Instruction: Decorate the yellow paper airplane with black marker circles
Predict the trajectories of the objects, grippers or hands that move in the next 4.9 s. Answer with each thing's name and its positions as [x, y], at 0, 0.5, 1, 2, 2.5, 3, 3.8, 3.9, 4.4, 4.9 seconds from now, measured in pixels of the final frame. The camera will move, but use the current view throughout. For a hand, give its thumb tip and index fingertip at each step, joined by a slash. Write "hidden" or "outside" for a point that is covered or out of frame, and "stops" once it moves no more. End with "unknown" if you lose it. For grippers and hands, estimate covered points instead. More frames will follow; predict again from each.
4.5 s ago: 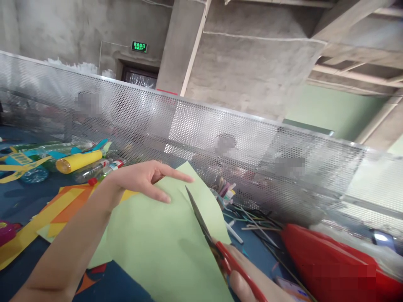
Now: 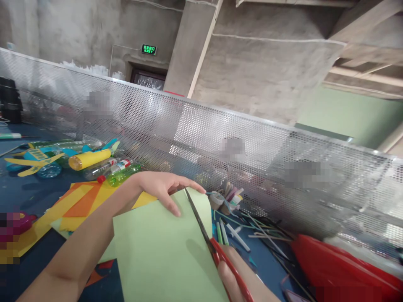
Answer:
red and yellow scissors: hidden hidden [211, 243] [242, 230] [248, 244] [245, 242] [249, 244] stops
light green paper sheet: [165, 250] [163, 250] [164, 249] [158, 257] [142, 184] [154, 212] stops
light green paper strip: hidden hidden hidden [196, 217] [134, 165] [191, 169] [197, 251] [188, 263] [167, 291] outside
left hand: [179, 220]/[207, 195] [178, 221]/[208, 196] [179, 218]/[207, 193] [172, 203]/[192, 187] [132, 164]/[134, 160] [187, 162]/[186, 156] [189, 199]/[186, 195] [186, 205]/[183, 203] [177, 229]/[180, 223] [181, 246]/[187, 238]

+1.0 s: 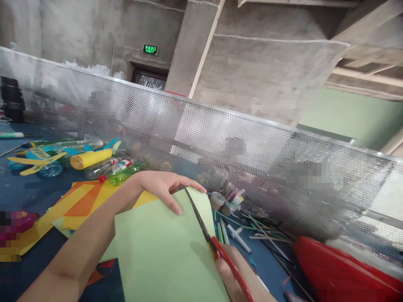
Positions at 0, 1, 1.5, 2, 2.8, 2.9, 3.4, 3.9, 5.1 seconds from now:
red and yellow scissors: [212, 243] [243, 231] [249, 245] [246, 243] [251, 245] stops
light green paper sheet: [165, 249] [159, 256] [142, 184] [155, 212] stops
light green paper strip: hidden [198, 218] [135, 165] [191, 168] [199, 252] [190, 263] [168, 290] outside outside
left hand: [180, 218]/[208, 193] [173, 203]/[193, 188] [133, 163]/[135, 160] [188, 162]/[188, 156] [190, 199]/[187, 196] [187, 205]/[184, 203] [178, 229]/[181, 223] [182, 246]/[188, 239] [188, 274]/[190, 270]
right hand: [213, 255]/[202, 252] [238, 225]/[244, 234] [249, 243]/[251, 243] [245, 228]/[244, 222] [202, 248]/[200, 244] [202, 268]/[189, 259] outside [228, 246]/[225, 241] [225, 245]/[223, 242]

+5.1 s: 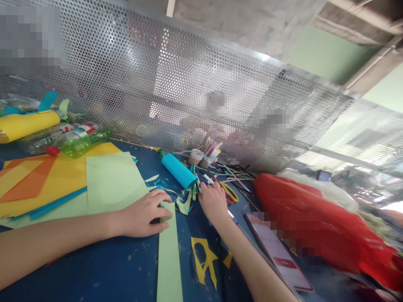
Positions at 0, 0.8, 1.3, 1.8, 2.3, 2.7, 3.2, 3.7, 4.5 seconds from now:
white marker with green end: [199, 183] [182, 194] [181, 195] [177, 193] [182, 204] [183, 205] [183, 208] [190, 202] [183, 206]
left hand: [168, 224]/[170, 220] [169, 195]/[167, 213] [173, 204]/[171, 216] [170, 200]/[173, 206] [169, 210]/[165, 217] [171, 210]/[169, 216] [168, 213]/[169, 216] [172, 210]/[166, 208] [159, 263]/[178, 233]
right hand: [202, 193]/[201, 190] [196, 173]/[196, 183] [193, 175]/[192, 183] [179, 184]/[187, 192] [169, 197]/[175, 202] [170, 198]/[177, 204] [172, 197]/[178, 204] [188, 188]/[188, 200] [174, 197]/[183, 207]

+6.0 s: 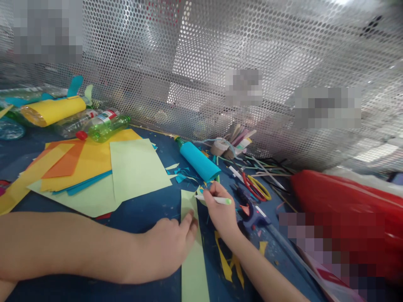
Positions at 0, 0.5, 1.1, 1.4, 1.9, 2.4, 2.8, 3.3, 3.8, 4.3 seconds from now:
light green paper strip: [193, 253] [193, 253] [193, 253] [193, 253] [193, 253] [193, 253] [193, 253] [195, 257] [199, 264] [196, 225]
white marker with green end: [214, 200] [220, 200] [207, 200] [206, 200] [217, 199] [217, 200] [217, 199] [226, 196] [221, 196] [228, 191]
left hand: [180, 247]/[196, 222] [177, 247]/[195, 223] [178, 247]/[196, 223] [177, 248]/[195, 222] [176, 247]/[195, 222] [175, 248]/[195, 222] [175, 248]/[195, 222] [180, 241]/[197, 222] [184, 228]/[188, 234] [193, 209]/[185, 207]
right hand: [206, 190]/[216, 199] [210, 186]/[218, 199] [193, 188]/[203, 197] [193, 190]/[203, 199] [206, 187]/[215, 200] [210, 190]/[220, 200] [209, 190]/[219, 200] [219, 181]/[221, 194] [214, 180]/[217, 193] [223, 176]/[218, 181]

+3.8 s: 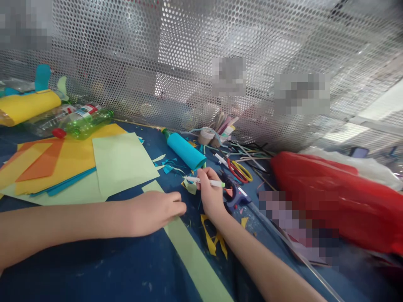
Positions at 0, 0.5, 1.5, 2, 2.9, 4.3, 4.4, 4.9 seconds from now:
light green paper strip: [184, 243] [179, 209] [179, 238] stops
white marker with green end: [205, 181] [212, 177] [203, 180] [187, 189] [188, 188] [206, 181] [208, 178] [197, 185]
left hand: [172, 214]/[176, 219] [178, 196]/[172, 195] [171, 220]/[178, 217] [175, 222]/[183, 210] [175, 224]/[183, 210] [173, 228]/[185, 211] [173, 227]/[184, 211] [172, 227]/[181, 213]
right hand: [198, 168]/[201, 179] [206, 163]/[203, 168] [194, 169]/[195, 176] [175, 183]/[184, 188] [177, 181]/[185, 187] [198, 171]/[202, 181] [206, 166]/[203, 176] [189, 172]/[198, 186]

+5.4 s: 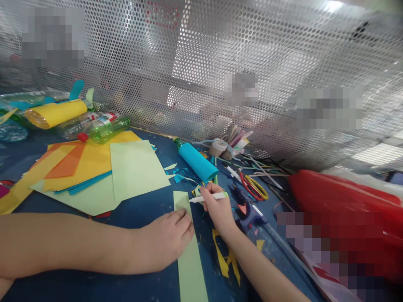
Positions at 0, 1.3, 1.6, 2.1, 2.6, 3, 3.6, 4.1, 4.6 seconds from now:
white marker with green end: [209, 197] [199, 202] [198, 202] [209, 197] [209, 196] [209, 196] [214, 195] [214, 193] [206, 195]
left hand: [181, 241]/[192, 226] [181, 240]/[190, 228] [181, 241]/[191, 228] [182, 243]/[191, 227] [182, 241]/[192, 227] [182, 242]/[193, 226] [186, 235]/[194, 226] [175, 192]/[178, 187] [175, 196]/[181, 195]
right hand: [200, 187]/[207, 199] [185, 196]/[195, 201] [184, 197]/[193, 202] [198, 186]/[205, 199] [202, 184]/[210, 199] [201, 184]/[209, 199] [208, 181]/[213, 197] [215, 180]/[210, 191] [205, 182]/[207, 194]

